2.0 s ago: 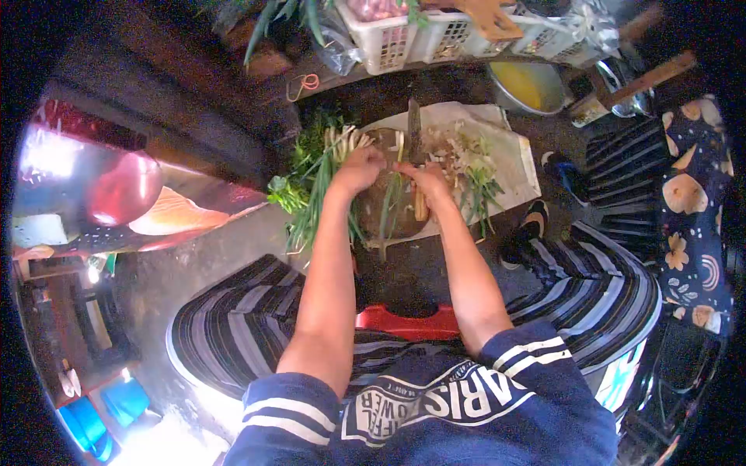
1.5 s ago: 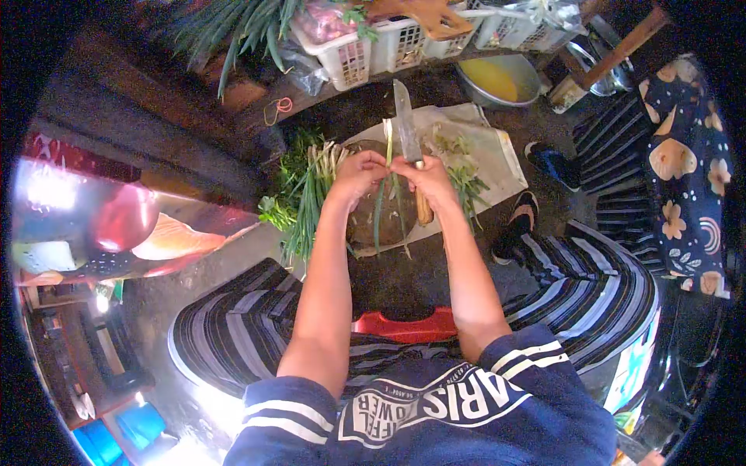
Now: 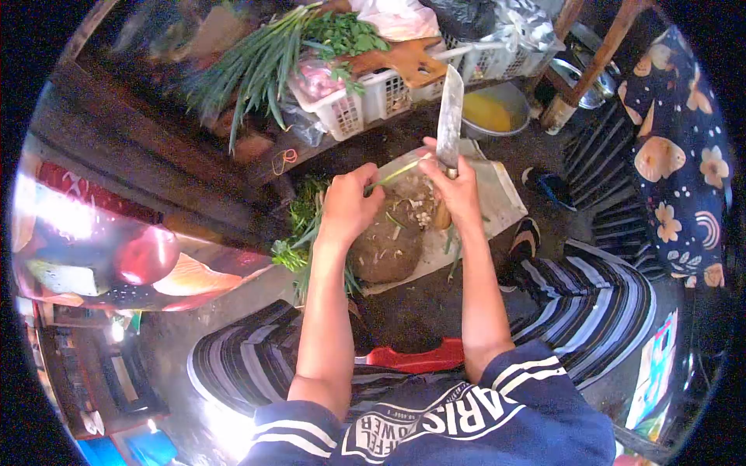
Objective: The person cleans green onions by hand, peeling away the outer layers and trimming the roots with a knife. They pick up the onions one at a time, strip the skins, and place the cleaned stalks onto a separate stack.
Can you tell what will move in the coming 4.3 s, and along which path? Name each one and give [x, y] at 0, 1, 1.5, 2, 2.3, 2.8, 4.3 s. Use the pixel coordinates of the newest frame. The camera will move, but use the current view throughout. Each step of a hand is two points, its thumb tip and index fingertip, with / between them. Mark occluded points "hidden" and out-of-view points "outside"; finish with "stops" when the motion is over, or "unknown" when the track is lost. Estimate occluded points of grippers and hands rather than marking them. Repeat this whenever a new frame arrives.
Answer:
kitchen knife with wooden handle: [446, 146] [471, 172] [360, 208] [392, 195] [404, 177] [425, 169] [346, 215]
green onion stalk: hidden hidden hidden [364, 226] [382, 204] [388, 197] hidden
left hand: [376, 189]/[370, 184] [255, 20]/[245, 16] [272, 180]/[282, 178] [340, 210]/[344, 203] [382, 203]/[383, 202] [390, 197]/[390, 200] [221, 116]/[224, 106]
right hand: [426, 162]/[429, 150] [460, 188]/[464, 193] [352, 222]/[362, 227] [377, 208]/[381, 208] [388, 193]/[390, 191] [413, 186]/[415, 185] [338, 228]/[353, 227]

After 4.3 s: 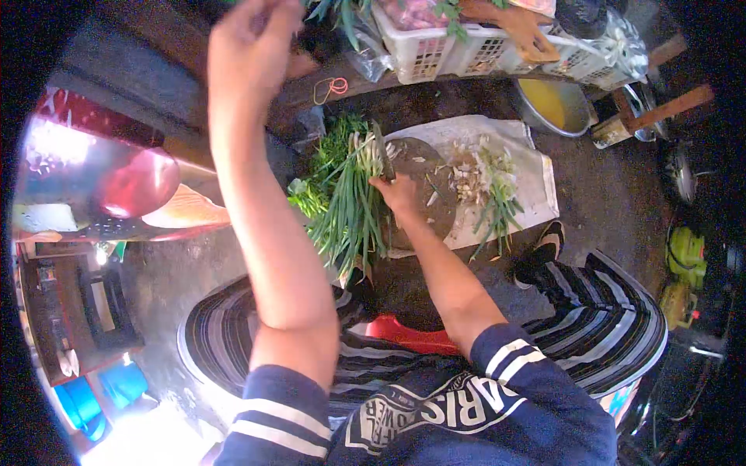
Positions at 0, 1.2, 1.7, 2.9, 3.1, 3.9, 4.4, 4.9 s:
kitchen knife with wooden handle: [386, 167] [518, 152] [544, 164] [539, 152] [536, 152] [535, 136] [487, 152] [529, 127]
green onion stalk: hidden [448, 200] [459, 189] [480, 203] [487, 208] [478, 203] [467, 197] [469, 196]
left hand: [297, 4]/outside [473, 187]/[473, 180] [478, 183]/[473, 176] [492, 181]/[503, 194] [497, 182]/[506, 190] [496, 177]/[509, 183] [485, 165]/[493, 160] [488, 175]/[501, 153]
right hand: [374, 179]/[389, 181] [498, 155]/[496, 161] [529, 173]/[535, 175] [517, 161]/[515, 162] [513, 161]/[511, 163] [537, 158]/[532, 144] [502, 174]/[508, 141] [539, 158]/[537, 142]

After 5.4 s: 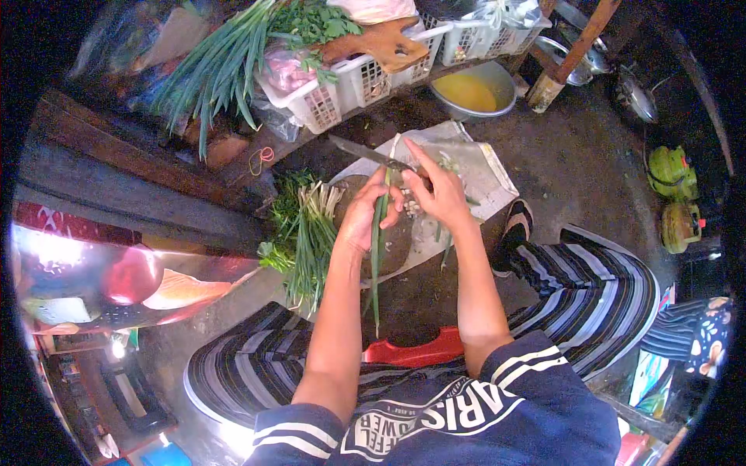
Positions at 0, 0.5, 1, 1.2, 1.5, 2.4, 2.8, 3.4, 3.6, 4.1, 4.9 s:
kitchen knife with wooden handle: [389, 162] [389, 164] [409, 156] [385, 176] [424, 140] [392, 166] [423, 157] [429, 154] [400, 162] [406, 160] [451, 142]
left hand: [383, 185]/[388, 163] [385, 191]/[388, 166] [390, 188]/[392, 167] [384, 183]/[389, 169] [392, 189]/[400, 169] [386, 187]/[394, 166] [387, 191]/[404, 169] [388, 190]/[406, 166] [394, 192]/[401, 168] [409, 191]/[409, 171] [392, 182]/[397, 168]
right hand: [408, 176]/[410, 142] [412, 176]/[416, 142] [423, 170]/[430, 140] [405, 184]/[406, 149] [434, 158]/[449, 128] [416, 178]/[414, 149] [434, 165]/[424, 148] [439, 160]/[431, 143] [424, 170]/[419, 152] [428, 168]/[426, 156] [444, 160]/[452, 157]

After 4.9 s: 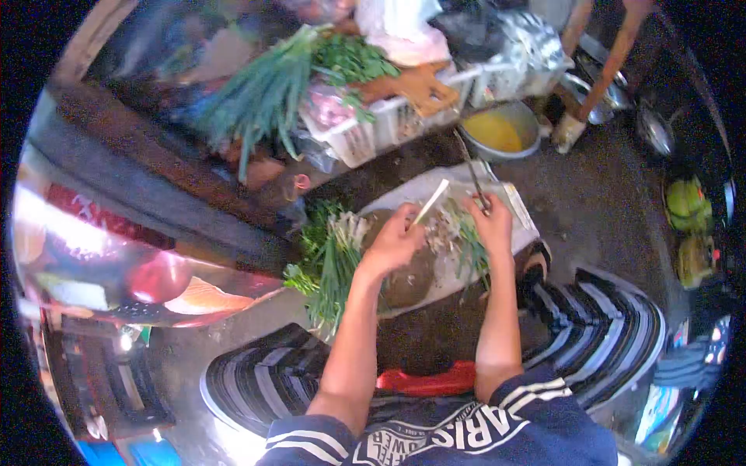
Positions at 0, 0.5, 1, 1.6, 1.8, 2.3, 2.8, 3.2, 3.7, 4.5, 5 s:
kitchen knife with wooden handle: [477, 184] [406, 217] [353, 242] [409, 235] [418, 229] [399, 232] [398, 237] [442, 210] [472, 210] [453, 226] [438, 228]

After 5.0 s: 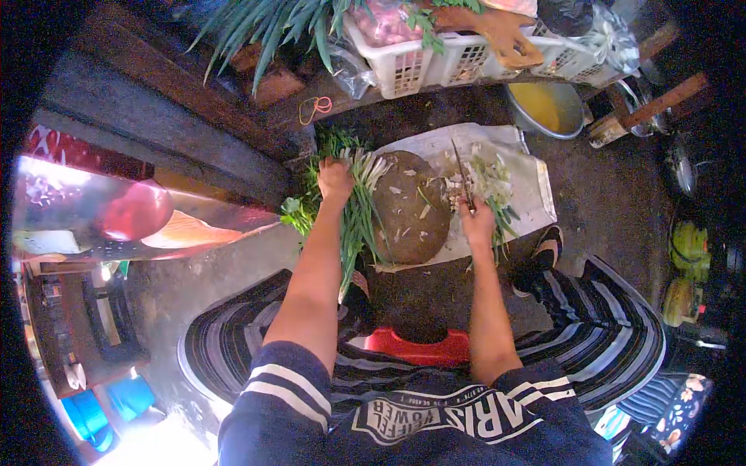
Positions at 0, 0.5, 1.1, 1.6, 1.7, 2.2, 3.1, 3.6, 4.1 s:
kitchen knife with wooden handle: [466, 186] [467, 156] [484, 148] [520, 139] [522, 140] [494, 148] [489, 153] [485, 157] [509, 156]
green onion stalk: hidden [427, 156] [465, 155] [453, 158] [454, 158] [467, 164] stops
left hand: [347, 171]/[342, 167] [437, 157]/[432, 153] [474, 159]/[477, 149] [466, 157]/[467, 155] [466, 154]/[468, 154] [472, 148]/[480, 147] [477, 156]/[487, 152] [475, 156]/[474, 150] [481, 160]/[482, 168]
right hand: [461, 200]/[468, 198] [472, 172]/[473, 153] [494, 173]/[496, 147] [526, 169]/[525, 154] [529, 168]/[526, 156] [504, 171]/[520, 147] [501, 175]/[525, 142] [497, 178]/[518, 139] [516, 174]/[531, 140]

